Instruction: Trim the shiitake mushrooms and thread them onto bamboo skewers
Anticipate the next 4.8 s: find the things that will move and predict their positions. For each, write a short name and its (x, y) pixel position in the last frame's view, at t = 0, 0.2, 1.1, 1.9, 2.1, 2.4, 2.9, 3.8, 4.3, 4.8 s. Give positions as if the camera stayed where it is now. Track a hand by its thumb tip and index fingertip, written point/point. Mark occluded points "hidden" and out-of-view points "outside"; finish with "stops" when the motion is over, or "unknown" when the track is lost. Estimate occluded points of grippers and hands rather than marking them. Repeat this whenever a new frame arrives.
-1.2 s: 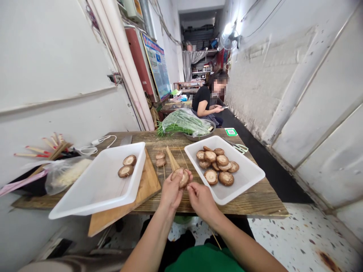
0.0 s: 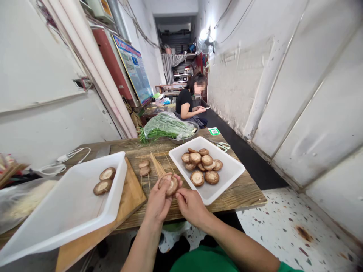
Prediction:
large shiitake mushroom cap: (170, 184) (168, 185) (228, 167) (194, 212) (181, 221) (181, 219) (185, 217) (187, 215) stops
smaller shiitake mushroom cap: hidden hidden (192, 161) (156, 170) (148, 177) (151, 178) (154, 175) (159, 174) (158, 174) (161, 174)
bamboo skewer: (185, 204) (183, 204) (237, 179) (203, 219) (192, 228) (191, 229) (195, 227) stops
left hand: (172, 178)/(171, 174) (170, 177)/(170, 174) (194, 154)/(189, 153) (158, 167)/(159, 164) (150, 175)/(149, 172) (152, 175)/(152, 172) (156, 173)/(154, 169) (162, 172)/(159, 168) (160, 170)/(158, 166) (164, 171)/(163, 167)
right hand: (179, 195)/(176, 203) (178, 196)/(174, 203) (235, 182)/(234, 192) (207, 222)/(204, 237) (195, 230)/(194, 246) (193, 229)/(193, 244) (197, 226)/(197, 242) (199, 225)/(201, 241) stops

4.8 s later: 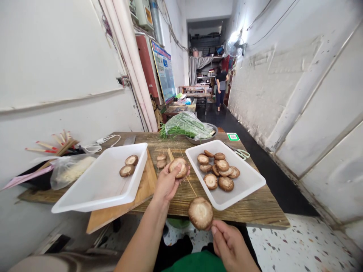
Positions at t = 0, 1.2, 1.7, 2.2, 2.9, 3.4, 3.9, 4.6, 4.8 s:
large shiitake mushroom cap: (200, 213) (199, 206) (198, 202) (198, 203) (197, 199) (195, 189) (190, 182) (184, 193) (185, 193)
smaller shiitake mushroom cap: (179, 168) (185, 169) (186, 170) (185, 172) (187, 175) (188, 167) (183, 162) (179, 177) (179, 177)
bamboo skewer: (209, 225) (206, 220) (205, 216) (205, 216) (203, 213) (202, 202) (198, 199) (189, 205) (190, 206)
left hand: (183, 165)/(181, 161) (186, 164)/(187, 161) (188, 166)/(189, 164) (189, 167)/(188, 164) (193, 170)/(193, 169) (189, 166)/(191, 164) (186, 167)/(188, 164) (185, 178)/(183, 178) (186, 179)/(183, 179)
right hand: (211, 227)/(214, 243) (208, 222)/(213, 238) (207, 217)/(210, 232) (207, 216)/(210, 231) (206, 213)/(209, 227) (203, 202)/(199, 209) (201, 209)/(195, 213) (192, 213)/(187, 219) (193, 213)/(188, 220)

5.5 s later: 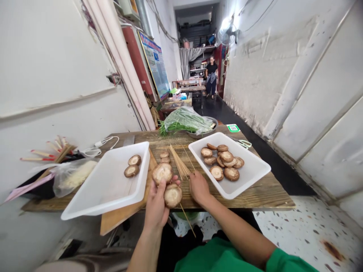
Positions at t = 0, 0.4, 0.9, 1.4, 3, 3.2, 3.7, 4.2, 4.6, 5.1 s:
large shiitake mushroom cap: (173, 195) (169, 194) (172, 193) (179, 193) (182, 182) (180, 183) (173, 187) (171, 183) (173, 177) (175, 172)
smaller shiitake mushroom cap: (162, 174) (160, 173) (165, 175) (172, 177) (174, 166) (172, 169) (163, 171) (159, 172) (162, 167) (164, 165)
bamboo skewer: (181, 206) (176, 204) (179, 203) (185, 202) (189, 190) (186, 191) (180, 194) (180, 189) (184, 184) (185, 179)
bamboo skewer: hidden hidden hidden (198, 188) (208, 196) (237, 200) (203, 170) (193, 175) (212, 228) (210, 223)
left hand: (166, 179)/(164, 172) (164, 180)/(163, 172) (168, 180)/(168, 174) (175, 181)/(175, 176) (180, 170)/(174, 163) (177, 172)/(169, 165) (166, 176)/(164, 170) (160, 175)/(167, 171) (162, 170)/(169, 167) (165, 166)/(174, 163)
right hand: (193, 180)/(190, 179) (195, 177)/(193, 176) (196, 176)/(194, 176) (206, 198)/(206, 199) (230, 214)/(227, 214) (247, 201)/(242, 195) (205, 168)/(204, 170) (189, 169)/(191, 172) (197, 207)/(190, 205) (198, 208)/(189, 204)

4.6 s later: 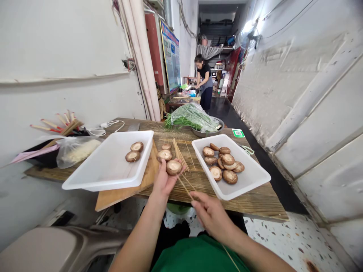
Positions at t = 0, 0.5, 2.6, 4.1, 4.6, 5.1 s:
large shiitake mushroom cap: (174, 167) (177, 163) (181, 164) (188, 169) (189, 172) (191, 172)
smaller shiitake mushroom cap: (164, 156) (167, 154) (171, 151) (180, 153) (180, 155) (182, 156)
bamboo skewer: (183, 176) (186, 171) (188, 173) (195, 179) (196, 181) (197, 181)
bamboo skewer: (207, 221) (205, 216) (200, 203) (204, 207) stops
left hand: (164, 158)/(171, 157) (168, 155)/(176, 154) (170, 155)/(177, 155) (175, 160)/(189, 159) (178, 161)/(189, 162) (179, 161)/(188, 161)
right hand: (195, 198)/(188, 195) (196, 200)/(186, 195) (198, 198)/(193, 190) (201, 202)/(194, 189) (205, 207)/(193, 188) (205, 209)/(194, 188)

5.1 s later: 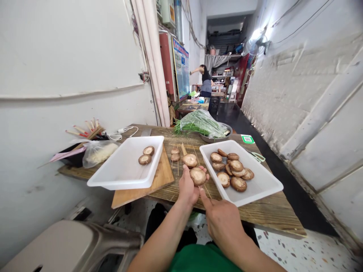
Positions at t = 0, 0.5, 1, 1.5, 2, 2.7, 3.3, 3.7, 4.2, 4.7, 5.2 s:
large shiitake mushroom cap: (198, 176) (194, 173) (194, 174) (194, 175) (193, 174) (192, 172) (195, 175) (195, 182) (194, 187) (194, 188) (193, 184)
smaller shiitake mushroom cap: (190, 160) (187, 158) (187, 158) (186, 160) (186, 160) (184, 157) (186, 157) (184, 167) (184, 171) (185, 170) (184, 167)
bamboo skewer: (204, 185) (201, 182) (201, 184) (200, 185) (199, 184) (198, 182) (201, 186) (202, 193) (201, 198) (200, 199) (199, 196)
bamboo skewer: (210, 209) (210, 210) (208, 211) (206, 209) (203, 207) (201, 201) (202, 202) (204, 199) (203, 204) (200, 203) (197, 200)
left hand: (187, 164)/(196, 165) (183, 164)/(196, 164) (183, 164)/(196, 165) (183, 165)/(198, 168) (183, 164)/(195, 168) (182, 162)/(194, 163) (185, 164)/(199, 166) (170, 159)/(185, 160) (182, 159)/(186, 163) (182, 160)/(186, 164) (181, 159)/(185, 161)
right hand: (212, 213)/(201, 191) (214, 214)/(201, 195) (210, 208)/(201, 194) (205, 205)/(201, 206) (202, 199)/(198, 198) (202, 196)/(200, 199) (206, 202)/(200, 201) (208, 200)/(205, 205) (207, 205)/(203, 210) (204, 206)/(201, 211) (200, 199)/(199, 204)

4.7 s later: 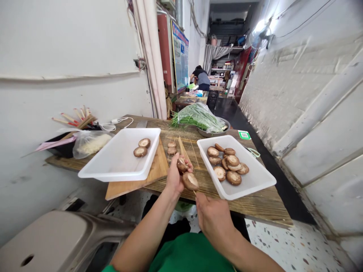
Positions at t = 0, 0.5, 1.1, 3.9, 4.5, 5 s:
bamboo skewer: (196, 193) (196, 189) (199, 199) (204, 197) (200, 192) (198, 189)
bamboo skewer: (197, 196) (194, 193) (194, 203) (203, 200) (196, 194) (193, 192)
left hand: (180, 154)/(183, 158) (178, 152)/(182, 154) (172, 154)/(181, 151) (171, 154)/(180, 153) (172, 150)/(190, 150) (173, 150)/(188, 148)
right hand: (200, 199)/(197, 204) (197, 192)/(195, 197) (203, 220)/(197, 211) (208, 207)/(204, 201) (203, 192)/(200, 195) (203, 197)/(197, 206)

